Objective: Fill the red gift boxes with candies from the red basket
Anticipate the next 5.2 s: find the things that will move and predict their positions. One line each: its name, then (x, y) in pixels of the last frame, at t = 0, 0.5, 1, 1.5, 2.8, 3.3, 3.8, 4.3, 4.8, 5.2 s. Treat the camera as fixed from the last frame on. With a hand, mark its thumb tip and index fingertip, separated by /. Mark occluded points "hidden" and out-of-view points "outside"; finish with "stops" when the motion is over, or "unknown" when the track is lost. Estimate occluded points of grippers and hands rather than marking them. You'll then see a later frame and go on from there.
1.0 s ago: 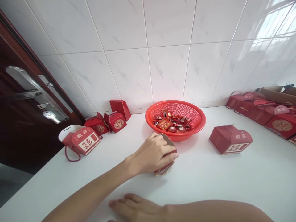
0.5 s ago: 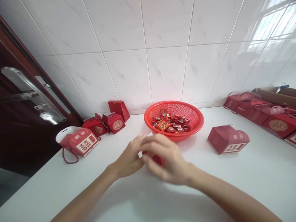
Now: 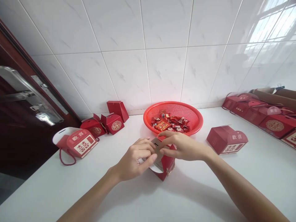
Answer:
red gift box with tan rope handles: (162, 160) (162, 158) (165, 160) (167, 162) (171, 154) stops
left hand: (155, 154)/(152, 168) (153, 167)/(155, 149) (154, 167)/(157, 150) (156, 166)/(157, 149) (169, 135)/(173, 130) (169, 124)/(167, 123) (168, 128)/(167, 126) (168, 127)/(166, 126) (163, 122)/(161, 119) (163, 124)/(160, 122)
right hand: (161, 153)/(162, 155) (172, 160)/(168, 144) (181, 163)/(179, 150) (181, 160)/(179, 151) (181, 120)/(182, 122) (180, 122)/(180, 124) (180, 124)/(181, 126) stops

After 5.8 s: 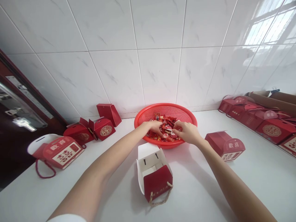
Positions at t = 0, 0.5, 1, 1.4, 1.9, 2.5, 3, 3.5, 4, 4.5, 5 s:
left hand: (164, 139)/(161, 130) (162, 137)/(164, 130) (164, 127)/(167, 127) (170, 123)/(171, 122) (174, 126)/(165, 130) (173, 132)/(163, 134) (173, 120)/(172, 123) (173, 120)/(169, 122) (173, 124)/(171, 124) (165, 132)/(166, 130) (167, 133)/(168, 131)
right hand: (173, 129)/(175, 132) (173, 130)/(174, 132) (173, 130)/(174, 133) (173, 125)/(175, 123) (176, 120)/(180, 120) (179, 115)/(179, 121) (173, 126)/(173, 116) (172, 124)/(174, 120) (171, 122)/(174, 123) (175, 124)/(179, 124) (174, 122)/(179, 124)

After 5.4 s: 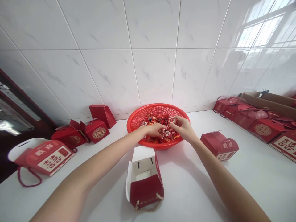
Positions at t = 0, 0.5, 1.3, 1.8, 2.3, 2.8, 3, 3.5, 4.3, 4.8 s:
left hand: (162, 139)/(165, 136) (163, 134)/(167, 133) (164, 116)/(165, 114) (164, 116)/(165, 114) (165, 119)/(166, 115) (161, 125)/(163, 127) (162, 133)/(167, 133) (162, 134)/(167, 133) (162, 134)/(165, 137) (163, 121)/(167, 123)
right hand: (169, 124)/(177, 126) (169, 124)/(175, 127) (168, 122)/(172, 123) (168, 122)/(173, 122) (169, 121)/(169, 119) (171, 118)/(175, 121) (171, 118)/(176, 122) (171, 118)/(175, 122) (172, 118)/(175, 122) (173, 116)/(176, 120)

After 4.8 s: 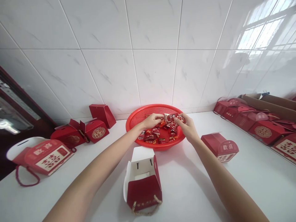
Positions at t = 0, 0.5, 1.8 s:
left hand: (163, 121)/(166, 124) (165, 123)/(167, 124) (144, 116)/(144, 114)

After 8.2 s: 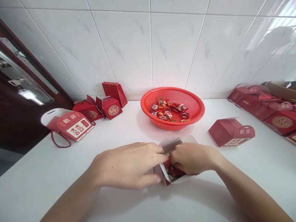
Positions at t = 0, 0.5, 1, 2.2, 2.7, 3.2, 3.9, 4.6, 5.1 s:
red gift box with tan rope handles: (173, 164) (173, 164) (176, 163) (170, 157) (168, 159) (169, 160) (171, 161) stops
right hand: (182, 165)/(187, 174) (177, 159)/(181, 169) (192, 166)/(170, 160) (179, 174)/(183, 163) (181, 164)/(186, 165) (181, 162)/(186, 165) (180, 152)/(181, 148) (183, 155)/(186, 151) (179, 157)/(176, 154)

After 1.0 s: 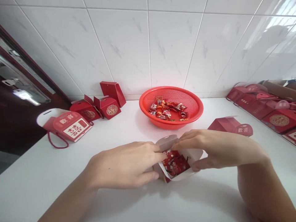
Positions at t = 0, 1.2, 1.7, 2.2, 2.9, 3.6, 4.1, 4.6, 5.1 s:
red gift box with tan rope handles: (175, 162) (168, 156) (167, 159) (168, 159) (169, 160) (169, 160) (170, 162) (169, 160) (169, 156)
left hand: (159, 174)/(164, 173) (158, 155)/(165, 150) (161, 157)/(171, 141) (159, 158)/(156, 155) (168, 158)/(156, 158) stops
right hand: (191, 165)/(169, 159) (177, 174)/(182, 162) (180, 163)/(184, 164) (179, 161)/(184, 164) (179, 151)/(179, 148) (181, 154)/(185, 150) (177, 156)/(174, 153) (176, 161)/(169, 158) (179, 155)/(173, 157)

